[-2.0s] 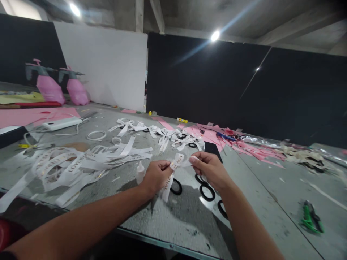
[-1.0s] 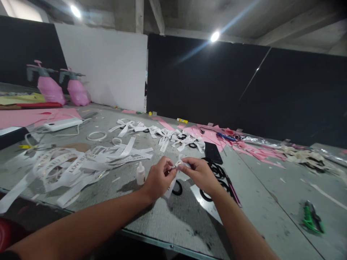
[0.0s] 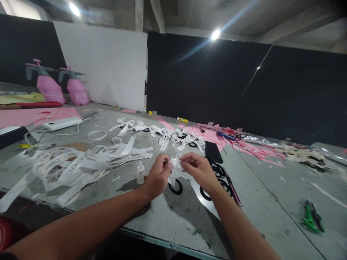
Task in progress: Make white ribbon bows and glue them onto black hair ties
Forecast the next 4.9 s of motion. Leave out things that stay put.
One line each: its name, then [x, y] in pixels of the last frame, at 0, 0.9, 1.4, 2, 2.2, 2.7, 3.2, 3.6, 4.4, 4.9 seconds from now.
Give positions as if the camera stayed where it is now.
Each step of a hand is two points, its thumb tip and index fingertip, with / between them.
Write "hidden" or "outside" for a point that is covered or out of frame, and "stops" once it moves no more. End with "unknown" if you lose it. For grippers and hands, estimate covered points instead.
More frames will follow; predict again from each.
white ribbon bow: [175, 164] [176, 164] [174, 164] [185, 153] [186, 153] [186, 155] [187, 155] [183, 153] [187, 156] [181, 149]
left hand: [171, 162]/[171, 165] [179, 162]/[174, 166] [168, 155]/[167, 161] [170, 141]/[172, 147] [171, 139]/[176, 147] [185, 148]/[185, 153] [186, 149]/[185, 156] [182, 144]/[181, 155] [187, 146]/[186, 156] [182, 143]/[180, 150]
right hand: [181, 162]/[180, 161] [177, 164]/[177, 164] [180, 160]/[175, 165] [201, 150]/[195, 158] [202, 149]/[197, 157] [188, 153]/[187, 155] [189, 154]/[188, 159] [190, 154]/[185, 155] [195, 153]/[193, 157] [188, 154]/[198, 153]

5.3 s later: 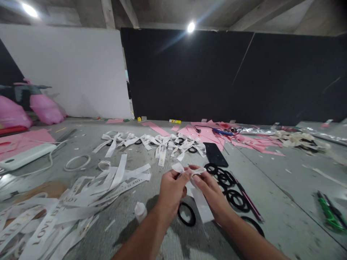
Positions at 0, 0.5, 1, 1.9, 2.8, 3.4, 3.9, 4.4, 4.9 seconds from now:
white ribbon bow: [190, 174] [187, 176] [186, 174] [191, 172] [193, 175] [197, 177] [195, 175] [193, 174] [191, 173]
left hand: [193, 169]/[189, 172] [182, 162]/[186, 171] [178, 160]/[185, 167] [189, 166]/[191, 182] [191, 182]/[197, 184] [197, 186]/[197, 185] [192, 175]/[195, 186] [192, 169]/[192, 173] [190, 169]/[192, 170]
right hand: [193, 176]/[191, 170] [194, 179]/[184, 174] [196, 178]/[186, 175] [192, 175]/[190, 170] [196, 174]/[191, 174] [195, 173]/[198, 178] [196, 177]/[193, 166] [197, 172]/[198, 162] [198, 169]/[197, 164]

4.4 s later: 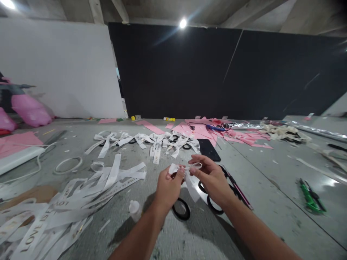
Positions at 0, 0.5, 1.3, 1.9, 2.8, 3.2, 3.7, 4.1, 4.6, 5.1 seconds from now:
white ribbon bow: [186, 170] [184, 169] [186, 169] [186, 169] [184, 170] [181, 175] [184, 173] [184, 173] [187, 169] [191, 174]
left hand: [185, 165]/[186, 169] [183, 165]/[186, 166] [189, 172]/[183, 165] [187, 175]/[185, 167] [182, 166]/[186, 173] [176, 166]/[178, 176] [183, 163]/[186, 166] [182, 165]/[184, 170] [185, 171]/[188, 173] [186, 171]/[184, 178]
right hand: [190, 168]/[191, 158] [191, 165]/[190, 160] [185, 169]/[184, 175] [185, 170]/[184, 175] [186, 168]/[187, 184] [184, 178]/[187, 193] [180, 177]/[186, 179] [178, 185]/[181, 168] [186, 170]/[181, 169] [195, 165]/[191, 169]

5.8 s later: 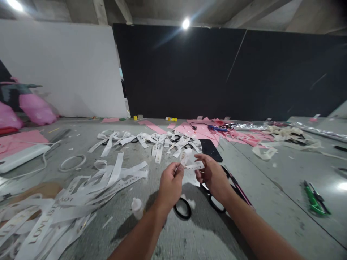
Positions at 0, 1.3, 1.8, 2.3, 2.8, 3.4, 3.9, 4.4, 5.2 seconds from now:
white ribbon bow: [187, 165] [186, 171] [184, 173] [188, 167] [189, 169] [194, 171] [189, 167] [183, 167] [182, 168]
left hand: [183, 165]/[185, 171] [172, 160]/[180, 168] [169, 159]/[181, 162] [183, 165]/[186, 168] [184, 170]/[190, 169] [190, 172]/[192, 180] [186, 171]/[187, 167] [181, 165]/[182, 169] [182, 165]/[182, 170]
right hand: [205, 156]/[195, 158] [188, 167]/[189, 166] [186, 174]/[190, 162] [190, 169]/[192, 163] [190, 168]/[189, 165] [193, 163]/[193, 168] [191, 165]/[190, 165] [192, 166]/[192, 170] [199, 160]/[194, 157]

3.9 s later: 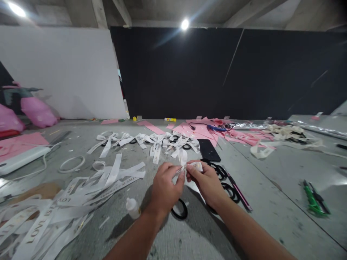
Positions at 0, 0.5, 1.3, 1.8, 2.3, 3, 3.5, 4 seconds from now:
white ribbon bow: [185, 167] [180, 167] [179, 168] [181, 170] [185, 167] [189, 164] [168, 184] [168, 181]
left hand: [182, 172]/[183, 168] [177, 166]/[179, 170] [178, 166]/[179, 170] [176, 162]/[177, 170] [167, 160]/[176, 167] [184, 179]/[185, 173] [182, 241]/[185, 222] unknown
right hand: [187, 166]/[186, 165] [188, 166]/[189, 170] [194, 160]/[190, 158] [182, 171]/[180, 174] [188, 166]/[189, 173] [189, 163]/[188, 162] [182, 172]/[183, 168] [172, 181]/[168, 180]

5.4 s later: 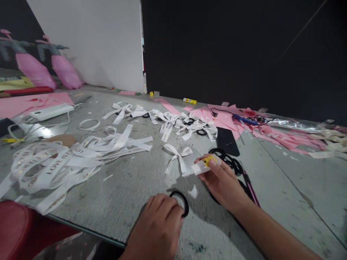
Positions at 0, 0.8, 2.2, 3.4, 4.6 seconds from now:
small glue bottle: [201, 167] [196, 169] [204, 171] [186, 192] [187, 192]
left hand: [179, 218]/[185, 216] [179, 227]/[182, 230] [180, 228]/[182, 231] [161, 200]/[166, 199] [161, 198]/[165, 205]
right hand: [209, 159]/[202, 161] [198, 164]/[194, 164] [198, 172]/[199, 167] [190, 200]/[189, 189] [190, 202]/[192, 193]

